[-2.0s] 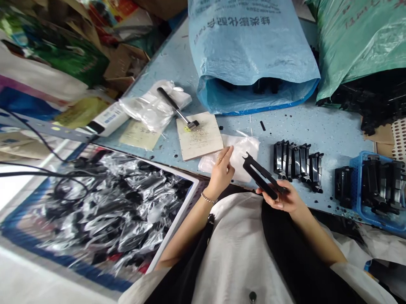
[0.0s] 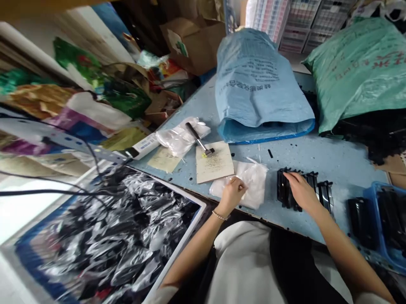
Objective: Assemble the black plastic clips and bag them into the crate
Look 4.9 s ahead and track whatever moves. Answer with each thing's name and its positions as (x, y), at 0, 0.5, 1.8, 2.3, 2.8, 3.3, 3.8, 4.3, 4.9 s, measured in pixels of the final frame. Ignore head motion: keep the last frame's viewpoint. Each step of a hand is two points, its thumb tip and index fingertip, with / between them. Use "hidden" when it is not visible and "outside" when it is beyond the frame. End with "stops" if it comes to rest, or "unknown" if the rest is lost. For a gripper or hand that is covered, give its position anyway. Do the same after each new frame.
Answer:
black plastic clip: (284, 187) (284, 183) (262, 190) hidden hidden hidden hidden hidden hidden
black plastic clip: (297, 191) (297, 191) (297, 191) (297, 191) (297, 189) (291, 178) (280, 173) (275, 173) (267, 191)
left hand: (245, 188)/(245, 190) (258, 184)/(257, 188) (252, 204)/(265, 187) unknown
right hand: (292, 185)/(281, 174) (296, 174)/(286, 173) (264, 198)/(263, 201) (288, 197)/(283, 191) (302, 199)/(305, 190) (293, 188)/(287, 187) (280, 185)/(277, 187) (274, 187)/(273, 188) (269, 201)/(267, 200)

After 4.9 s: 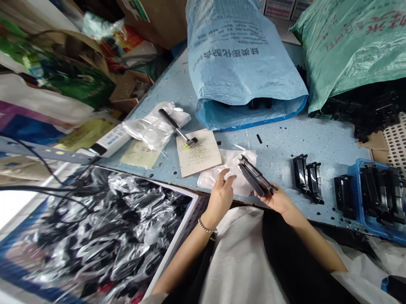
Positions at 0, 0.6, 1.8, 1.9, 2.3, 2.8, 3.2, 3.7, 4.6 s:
black plastic clip: (256, 177) (256, 189) hidden hidden hidden hidden hidden hidden hidden
black plastic clip: (301, 172) (301, 172) (301, 172) (299, 172) (283, 176) (268, 151) (267, 153) (259, 185) (140, 216)
small clear plastic bag: hidden hidden hidden hidden hidden hidden hidden (239, 165) (150, 205)
left hand: (228, 186)/(239, 176) (228, 185)/(236, 172) (153, 201)/(148, 206) unknown
right hand: (259, 187)/(257, 186) (260, 195)/(259, 194) (278, 181)/(272, 177) (300, 170)/(291, 164) (291, 166)/(285, 166) (262, 164)/(260, 166) (262, 167)/(261, 168) (265, 194)/(257, 205) (257, 188)/(252, 186)

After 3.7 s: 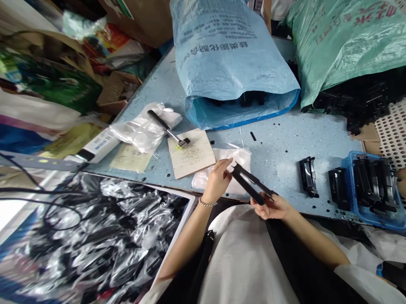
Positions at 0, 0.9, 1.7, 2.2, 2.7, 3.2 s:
black plastic clip: (251, 183) (137, 219) hidden hidden hidden hidden
black plastic clip: (308, 177) (308, 177) (296, 179) (253, 145) (249, 182) (239, 168)
small clear plastic bag: (233, 164) (144, 210) hidden hidden hidden hidden
small clear plastic bag: hidden hidden hidden hidden (237, 171) (240, 160)
left hand: (227, 173)/(233, 160) (149, 224)/(155, 219) (241, 168)/(241, 173) (231, 171)/(236, 170) (233, 178)/(242, 167) (230, 193)/(239, 191)
right hand: (260, 192)/(253, 203) (251, 186)/(247, 185) (305, 179)/(304, 176) (252, 160)/(253, 163) (253, 184)/(251, 194) (245, 178)/(246, 184)

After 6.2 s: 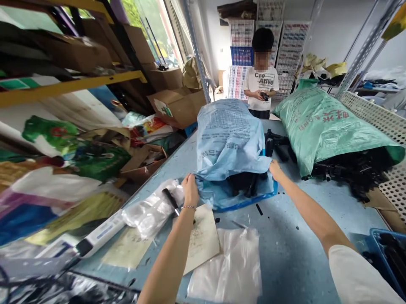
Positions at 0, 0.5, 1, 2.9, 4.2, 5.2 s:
blue woven sack: (232, 152) (244, 151) (252, 167) stops
black plastic clip: hidden (268, 210) (274, 233) (276, 267) outside outside
black plastic clip: hidden hidden (278, 191) (278, 191) (286, 264) (274, 276)
left hand: (202, 172)/(200, 178) (207, 172)/(204, 172) (263, 243)/(249, 222) unknown
right hand: (267, 151)/(266, 151) (295, 164)/(300, 158) (281, 236)/(277, 240) (282, 295)/outside (281, 249)/(280, 251) (281, 283)/(282, 296)

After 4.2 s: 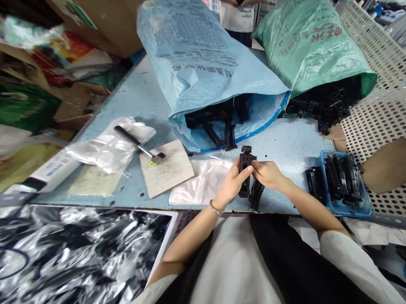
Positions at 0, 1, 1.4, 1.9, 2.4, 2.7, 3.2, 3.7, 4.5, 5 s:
black plastic clip: (246, 171) (227, 169) (230, 173) (228, 168) (242, 181) (254, 190) (250, 191) stops
black plastic clip: (229, 133) (229, 133) (229, 133) (229, 133) (229, 133) (229, 135) (234, 161) (229, 160) (248, 187) (248, 187)
black plastic clip: (213, 134) (213, 134) (213, 134) (213, 134) (213, 134) (213, 134) (213, 134) (213, 134) (207, 144) (237, 174)
left hand: (250, 165)/(250, 159) (244, 170)/(221, 153) (237, 155)/(229, 155) (242, 169)/(221, 152) (242, 169)/(239, 160) (250, 177)/(251, 167) (238, 159)/(227, 141) (233, 157)/(226, 143) (210, 157)/(197, 147) unknown
right hand: (247, 168)/(247, 171) (243, 186)/(244, 196) (240, 196)/(241, 192) (240, 189)/(242, 197) (235, 148)/(239, 152) (226, 137)/(231, 138) (243, 150)/(247, 152) (236, 185)/(242, 183) (221, 155)/(222, 152) (241, 152)/(245, 164)

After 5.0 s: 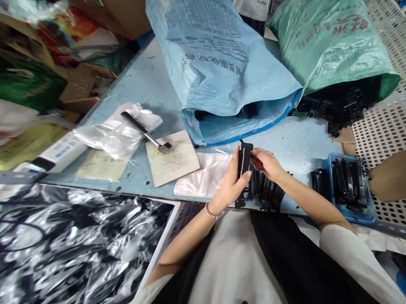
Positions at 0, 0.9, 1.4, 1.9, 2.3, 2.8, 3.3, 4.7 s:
black plastic clip: (277, 193) (277, 193) (277, 193) (278, 188) (286, 184) (289, 182) stops
black plastic clip: (266, 189) (266, 189) (266, 189) (266, 189) (278, 180) stops
black plastic clip: (254, 185) (254, 185) (254, 185) (254, 185) (266, 178) (267, 175) (268, 179) (268, 179)
black plastic clip: (244, 171) (242, 171) (241, 167) (248, 173) (253, 177) (251, 173) (253, 177) (254, 173)
right hand: (250, 149)/(252, 161) (254, 153)/(256, 167) (242, 200)/(249, 189) (271, 176)/(277, 170) (276, 181)/(279, 166) (275, 156)/(276, 144) (254, 116)/(254, 109) (240, 201)/(245, 199)

